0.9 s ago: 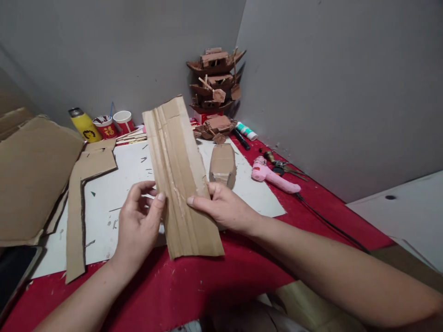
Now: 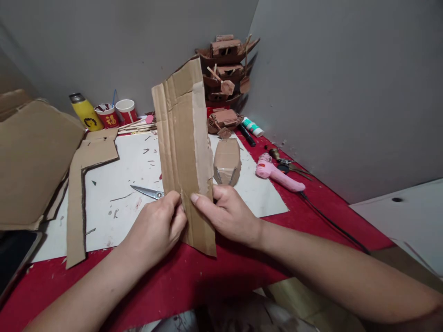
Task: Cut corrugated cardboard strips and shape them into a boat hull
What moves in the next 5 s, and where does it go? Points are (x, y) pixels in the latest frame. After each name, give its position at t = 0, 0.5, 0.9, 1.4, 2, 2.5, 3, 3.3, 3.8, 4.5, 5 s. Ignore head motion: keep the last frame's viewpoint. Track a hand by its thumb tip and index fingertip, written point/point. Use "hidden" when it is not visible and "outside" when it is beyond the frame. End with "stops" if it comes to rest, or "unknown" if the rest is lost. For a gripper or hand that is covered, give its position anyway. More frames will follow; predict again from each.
long creased cardboard panel: (186, 155) (187, 173) (187, 184) (182, 179) (182, 190) (184, 196) (186, 197) (187, 199) (188, 185) (190, 205) (188, 211)
left hand: (180, 208)/(175, 217) (181, 209)/(179, 207) (173, 200)/(174, 204) (165, 188)/(152, 168) (178, 201)/(185, 190) (183, 206)/(190, 193) (187, 208)/(194, 197) (183, 204)/(192, 197) (182, 207)/(178, 220) (183, 203)/(177, 216) (184, 214)/(180, 227)
right hand: (192, 198)/(195, 213) (194, 191)/(197, 206) (190, 196)/(192, 208) (190, 196)/(188, 203) (187, 203)/(180, 195) (184, 202)/(177, 194) (185, 206)/(179, 199) (188, 190)/(185, 200) (195, 189)/(210, 210) (192, 196)/(194, 216) (189, 202)/(188, 224)

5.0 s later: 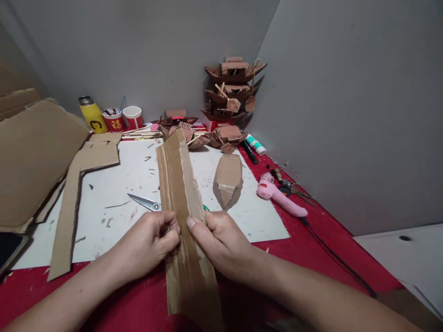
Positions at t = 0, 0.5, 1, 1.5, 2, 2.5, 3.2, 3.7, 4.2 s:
long creased cardboard panel: (186, 229) (187, 216) (178, 202) (173, 195) (174, 202) (187, 209) (193, 208) (190, 225) (190, 232)
left hand: (181, 231)/(175, 245) (166, 199)/(158, 201) (176, 214)/(180, 204) (186, 223)/(185, 216) (189, 228)/(188, 220) (185, 217)/(187, 211) (165, 207)/(147, 187) (182, 221)/(171, 236) (177, 223)/(172, 237)
right hand: (187, 220)/(184, 244) (193, 204)/(202, 227) (194, 198)/(194, 175) (186, 222)/(186, 224) (187, 219)/(189, 224) (193, 198)/(184, 205) (197, 203)/(195, 216) (191, 214)/(191, 227) (190, 217)/(191, 229)

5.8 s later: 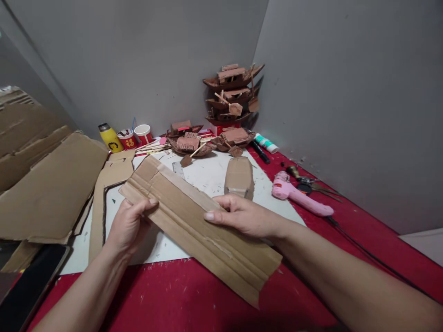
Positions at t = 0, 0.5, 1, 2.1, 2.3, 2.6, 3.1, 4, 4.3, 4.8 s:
long creased cardboard panel: (196, 226) (196, 228) (195, 232) (197, 224) (200, 232) (217, 255) (225, 259) (208, 249) (207, 251) (204, 248)
left hand: (159, 198)/(154, 184) (159, 195)/(156, 188) (159, 205)/(160, 195) (158, 195)/(156, 197) (164, 198)/(163, 200) (190, 218)/(191, 217) (200, 223)/(199, 216) (183, 208)/(181, 201) (183, 210)/(180, 205) (189, 214)/(184, 199)
right hand: (205, 216)/(204, 224) (201, 217)/(199, 224) (199, 221)/(199, 228) (201, 212)/(197, 210) (206, 204)/(205, 182) (197, 221)/(187, 209) (189, 208)/(183, 200) (199, 206)/(199, 211) (198, 209)/(207, 218) (202, 201)/(199, 196)

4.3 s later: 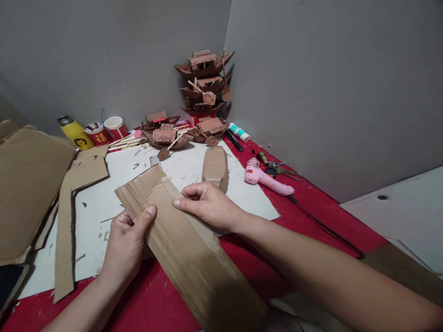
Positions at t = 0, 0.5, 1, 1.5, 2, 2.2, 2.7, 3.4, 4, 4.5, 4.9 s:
long creased cardboard panel: (184, 246) (181, 243) (160, 228) (165, 238) (185, 242) (188, 258) (193, 250) (197, 262) (195, 257) (194, 255) (193, 252)
wide torn cardboard paper strip: hidden hidden hidden hidden hidden hidden hidden hidden (186, 187) (189, 197) (415, 240)
left hand: (157, 208)/(156, 203) (164, 211)/(160, 196) (156, 212)/(154, 200) (170, 233)/(158, 214) (187, 233)/(185, 215) (146, 173)/(129, 147) (179, 174)/(167, 185) (178, 179)/(170, 184) (179, 177)/(170, 185) (178, 177)/(168, 183) (175, 177)/(163, 185)
right hand: (173, 205)/(183, 213) (177, 196)/(175, 192) (175, 211)/(172, 198) (187, 221)/(197, 225) (178, 187)/(181, 182) (173, 194)/(177, 187) (179, 189)/(182, 184) (182, 191)/(182, 190) (185, 192)/(186, 195) (190, 215)/(202, 215) unknown

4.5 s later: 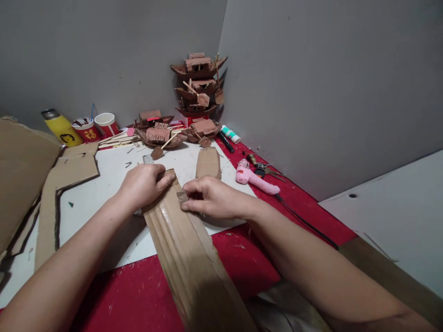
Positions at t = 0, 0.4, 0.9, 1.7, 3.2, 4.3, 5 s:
long creased cardboard panel: (188, 254) (187, 251) (162, 236) (162, 163) (144, 210) (152, 215) (152, 216)
wide torn cardboard paper strip: (183, 196) (398, 234) (210, 182) hidden (202, 174) stops
left hand: (173, 176)/(162, 182) (169, 175)/(157, 184) (122, 149)/(116, 163) (166, 161)/(169, 163) (153, 211)/(148, 198) (158, 221)/(155, 210) (154, 219)/(150, 203)

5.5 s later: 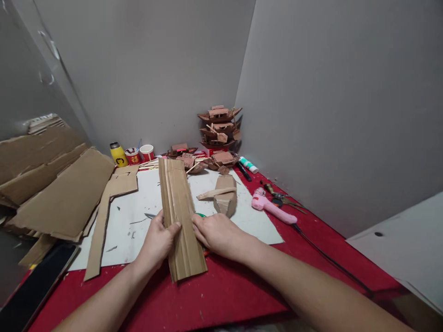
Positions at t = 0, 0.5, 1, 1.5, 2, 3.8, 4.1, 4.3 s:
long creased cardboard panel: (180, 219) (183, 214) (190, 212) (150, 192) (127, 183) hidden (118, 175) (125, 177)
wide torn cardboard paper strip: (215, 193) (215, 193) (215, 193) (215, 193) (215, 193) outside hidden hidden
narrow torn cardboard paper strip: hidden (203, 210) (253, 166) (299, 145) (216, 179) outside hidden hidden
left hand: (184, 221)/(180, 210) (184, 219)/(182, 205) (189, 224)/(188, 212) (153, 196)/(150, 194) (131, 188)/(129, 189) unknown
right hand: (195, 227)/(196, 228) (200, 206)/(207, 216) (288, 157)/(304, 171) (270, 155)/(268, 168) (222, 196)/(222, 200) outside outside (140, 316)/(164, 314)

